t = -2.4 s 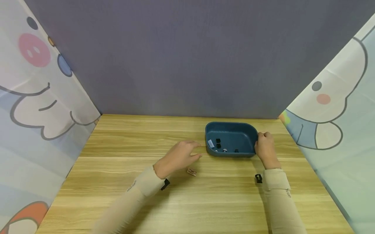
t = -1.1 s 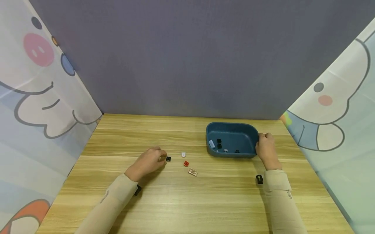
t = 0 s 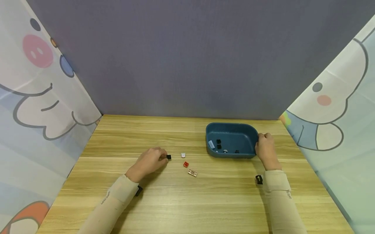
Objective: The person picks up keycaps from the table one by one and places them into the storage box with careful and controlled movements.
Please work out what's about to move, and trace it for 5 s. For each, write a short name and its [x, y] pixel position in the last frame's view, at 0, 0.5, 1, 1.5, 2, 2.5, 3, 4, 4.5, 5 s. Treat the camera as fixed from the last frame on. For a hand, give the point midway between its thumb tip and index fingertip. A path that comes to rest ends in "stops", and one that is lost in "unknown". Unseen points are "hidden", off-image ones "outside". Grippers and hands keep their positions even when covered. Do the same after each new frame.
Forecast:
black keycap: [169, 157] [182, 143] [212, 134] [231, 136] [228, 138] [226, 140] [224, 142] stops
left hand: [165, 162] [178, 147] [211, 137] [231, 138] [234, 139] [229, 141] [205, 145] [180, 158] stops

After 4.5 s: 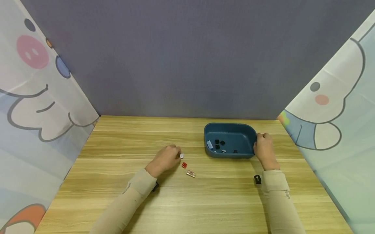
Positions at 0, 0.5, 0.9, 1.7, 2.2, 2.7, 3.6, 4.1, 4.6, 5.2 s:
white keycap: [182, 155] [182, 155] [182, 156] [182, 155] [185, 151] [196, 139] [230, 136] [240, 148] stops
left hand: [179, 160] [179, 160] [179, 159] [182, 158] [183, 155] [195, 142] [230, 140] [230, 142] [219, 141] [188, 154]

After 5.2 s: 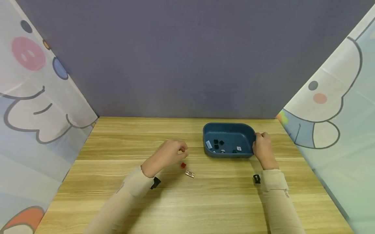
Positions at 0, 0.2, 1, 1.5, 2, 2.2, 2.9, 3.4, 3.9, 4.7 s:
red keycap: [183, 165] [183, 165] [183, 165] [183, 166] [185, 161] [189, 154] [212, 142] [227, 136] [232, 137] [220, 148]
left hand: [187, 154] [183, 158] [180, 168] [181, 168] [182, 164] [187, 157] [211, 145] [227, 139] [234, 136] [223, 146]

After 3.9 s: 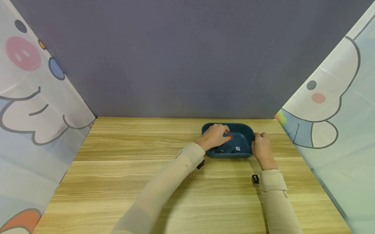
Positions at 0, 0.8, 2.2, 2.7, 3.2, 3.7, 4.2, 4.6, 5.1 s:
red keycap: [230, 137] [218, 148] stops
long beige keycap: [190, 175] [190, 175] [188, 174] [189, 172] [198, 156] [214, 145] [226, 138] [233, 133] [228, 146]
left hand: [232, 136] [222, 146] [183, 177] [185, 176] [194, 159] [210, 148] [224, 141] [232, 136] [232, 134]

